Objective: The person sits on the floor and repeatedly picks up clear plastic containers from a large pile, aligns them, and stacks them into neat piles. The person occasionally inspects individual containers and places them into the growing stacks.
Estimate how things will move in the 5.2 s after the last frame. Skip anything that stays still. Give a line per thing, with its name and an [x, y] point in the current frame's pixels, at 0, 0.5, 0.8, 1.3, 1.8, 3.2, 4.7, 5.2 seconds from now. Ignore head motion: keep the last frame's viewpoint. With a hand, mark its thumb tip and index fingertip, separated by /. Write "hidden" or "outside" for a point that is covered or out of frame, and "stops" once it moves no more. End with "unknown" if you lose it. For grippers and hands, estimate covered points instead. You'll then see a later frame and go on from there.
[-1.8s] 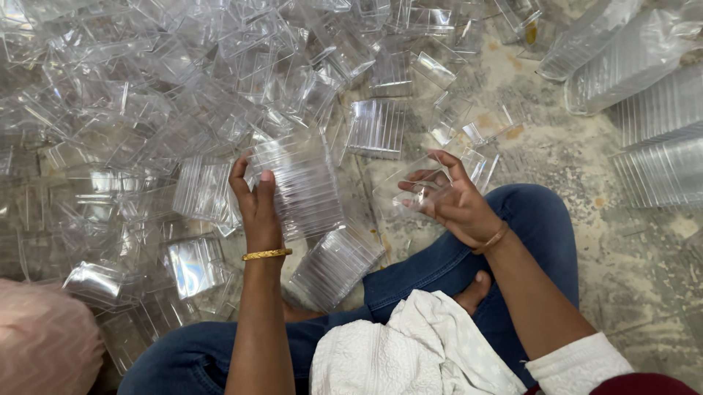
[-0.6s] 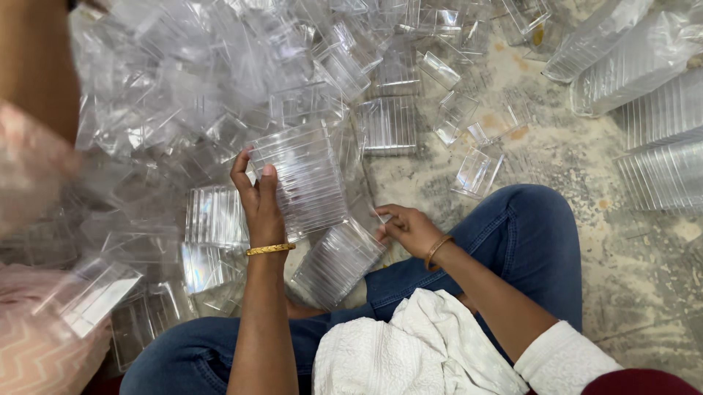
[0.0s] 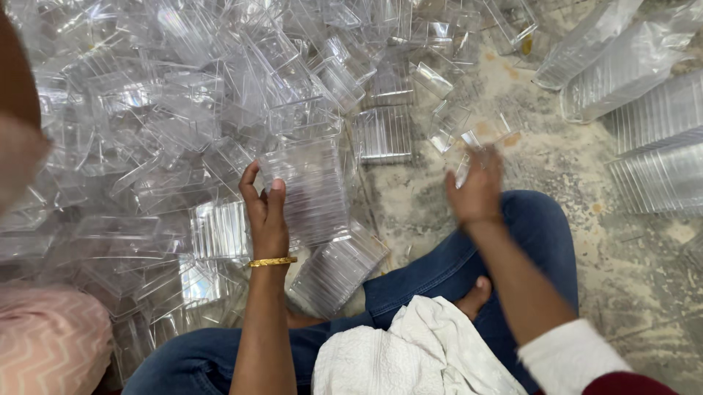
stack of clear plastic containers: [308, 192] [344, 229] [344, 223] [343, 232] [356, 259] [369, 252] [366, 220] [376, 200]
single clear plastic container: [387, 209] [405, 212] [405, 212] [421, 189] [397, 218] hidden hidden hidden
small clear plastic container: [470, 162] [449, 114] stops
left hand: [280, 182]/[258, 162] [322, 194]/[312, 171] [318, 193]/[310, 171] [321, 195]/[320, 177] [340, 212]/[344, 200] [360, 223]/[365, 195] [334, 194]/[331, 169] [346, 203]/[339, 165]
right hand: [447, 173]/[467, 144] [448, 165]/[440, 156] [411, 212]/[412, 178] [431, 204]/[425, 169] [427, 226]/[393, 195] [389, 208]/[380, 211] [382, 256]/[424, 170] [376, 240]/[418, 158]

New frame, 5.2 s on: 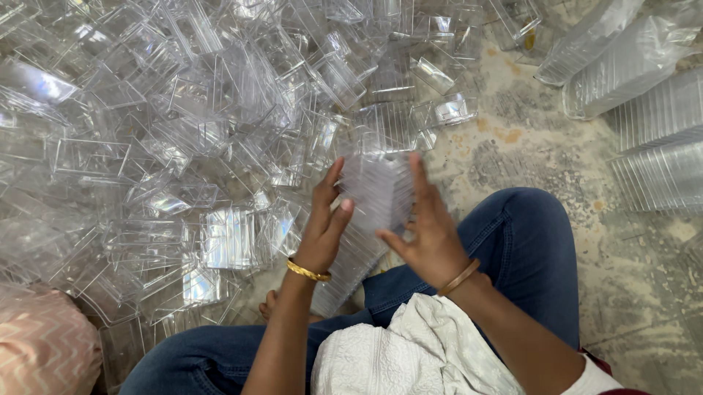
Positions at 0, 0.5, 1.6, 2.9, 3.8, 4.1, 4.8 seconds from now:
stack of clear plastic containers: [376, 197] [344, 209] [396, 205] [365, 173] [364, 198] [371, 211] [393, 169]
left hand: [346, 200]/[338, 162] [284, 187]/[342, 169] [354, 202]/[357, 182] [341, 196]/[322, 171] [336, 182]/[327, 161] [349, 195]/[343, 177] [344, 191]/[347, 194]
right hand: [376, 237]/[418, 155] [401, 220]/[418, 161] [423, 234]/[418, 176] [405, 220]/[408, 172] [407, 209]/[402, 166] [412, 207]/[408, 186] [431, 185]/[439, 172]

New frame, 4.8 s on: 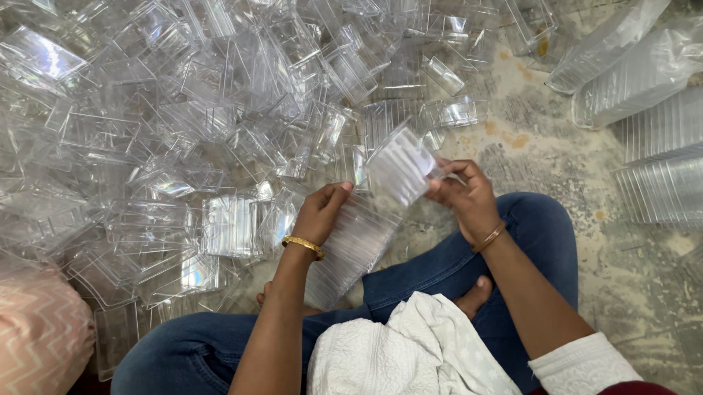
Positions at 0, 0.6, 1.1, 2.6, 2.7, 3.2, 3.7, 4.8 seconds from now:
stack of clear plastic containers: [400, 167] [400, 168] [373, 214] [640, 196] [650, 191] [663, 163] [673, 159] [673, 159]
stack of clear plastic containers: [347, 250] [347, 250] [347, 250] [347, 250] [347, 250] [347, 250] [347, 250] [503, 246]
left hand: [348, 187]/[350, 190] [349, 187]/[351, 188] [349, 187]/[346, 169] [318, 212]/[322, 201] [317, 212]/[322, 201] [318, 211]/[323, 201] [292, 240]/[281, 239] [351, 202]/[347, 168]
right hand: [435, 186]/[443, 173] [434, 185]/[442, 172] [417, 207]/[410, 188] [603, 211]/[621, 211] [606, 207]/[626, 211] [627, 174]/[654, 177] [486, 192]/[480, 174] [405, 268]/[445, 207]

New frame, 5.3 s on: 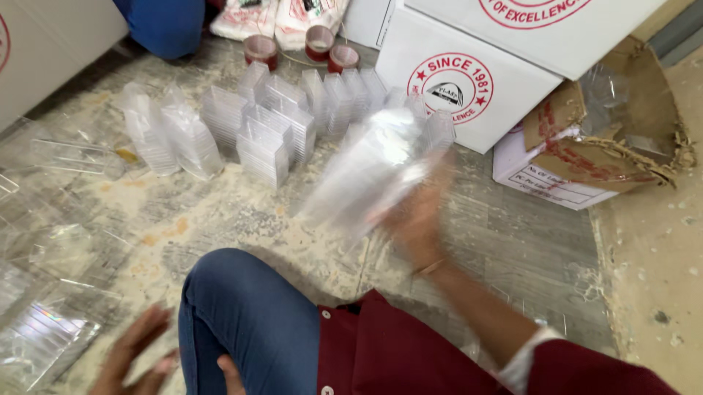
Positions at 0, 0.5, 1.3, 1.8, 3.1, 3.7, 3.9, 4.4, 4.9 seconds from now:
clear plastic container with yellow tape: [93, 157] [93, 157] [93, 157] [93, 157] [93, 157] [93, 157] [93, 157] [93, 166] [93, 175]
right hand: [383, 218]/[436, 167] [600, 64]/[589, 68] outside [80, 264]/[70, 252] [63, 132]/[73, 111] [81, 245]/[75, 229] [71, 293]/[58, 275] [146, 152]/[159, 130] [127, 175]/[112, 162]

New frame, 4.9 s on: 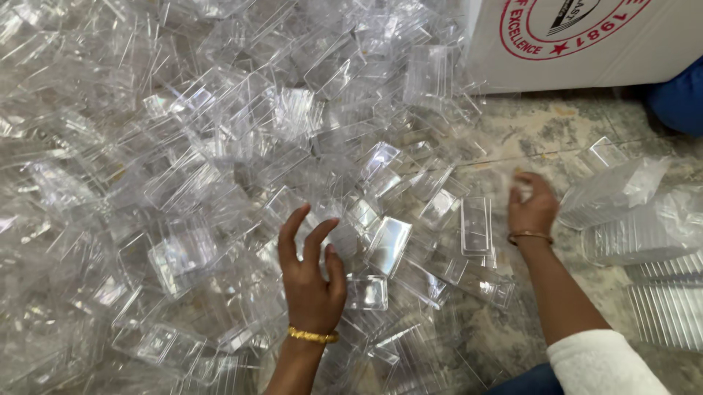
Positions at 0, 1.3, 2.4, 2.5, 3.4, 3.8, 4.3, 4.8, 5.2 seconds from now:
clear plastic container with yellow tape: [522, 184] [355, 271] [375, 312] [377, 306] [385, 291] [381, 284] [379, 292] [384, 292] [378, 294]
left hand: [327, 250]/[332, 222] [327, 235]/[323, 213] [369, 269]/[365, 258] [375, 276]/[373, 257] [375, 288]/[378, 245] [374, 281]/[371, 239] [385, 305]/[379, 254] [377, 302]/[372, 255] [371, 303]/[369, 255]
right hand: [512, 185]/[519, 170] [420, 263]/[428, 235] [455, 234]/[458, 217] [457, 234]/[466, 216] [386, 302]/[392, 273] [394, 287]/[394, 262] [416, 287]/[388, 263] [416, 278]/[404, 267] [401, 287]/[387, 269]

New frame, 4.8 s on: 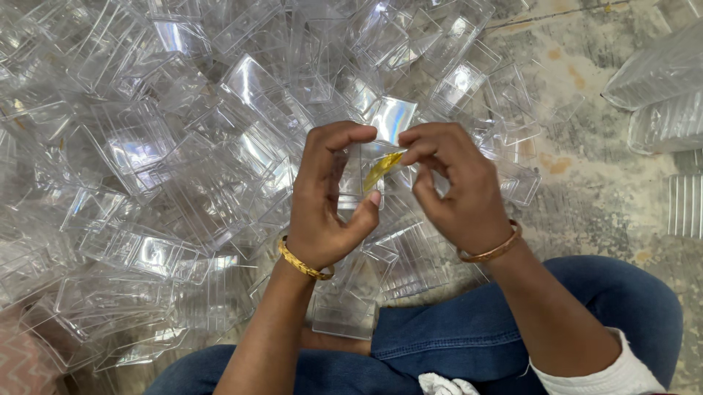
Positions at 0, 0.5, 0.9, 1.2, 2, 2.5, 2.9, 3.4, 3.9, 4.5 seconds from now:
clear plastic container with yellow tape: [368, 176] [364, 177] [352, 164] [395, 187] [402, 203] [403, 207] [401, 199] [442, 211] [443, 221] [444, 224]
left hand: [372, 196]/[365, 140] [365, 197]/[361, 139] [355, 181]/[347, 123] [388, 197]/[392, 141] [408, 225]/[411, 168] [410, 227]/[413, 174] [408, 224]/[407, 160] [427, 211]/[402, 152] [448, 235]/[435, 168] [448, 244]/[440, 174]
right hand: [420, 169]/[406, 155] [401, 179]/[384, 158] [483, 149]/[491, 146] [550, 193]/[555, 180] [439, 204]/[427, 182] [435, 205]/[425, 189] [444, 198]/[442, 179] [467, 181]/[473, 173] [460, 188]/[460, 178] [465, 191]/[482, 183]

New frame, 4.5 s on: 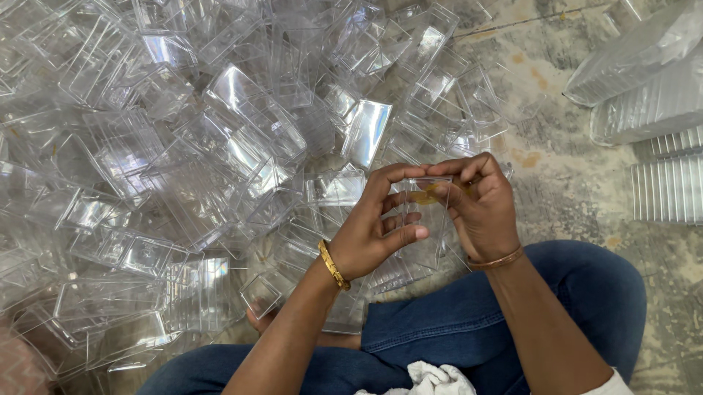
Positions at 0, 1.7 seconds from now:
left hand: [428, 235]/[418, 170] [368, 183]/[363, 167]
right hand: [442, 185]/[458, 178] outside

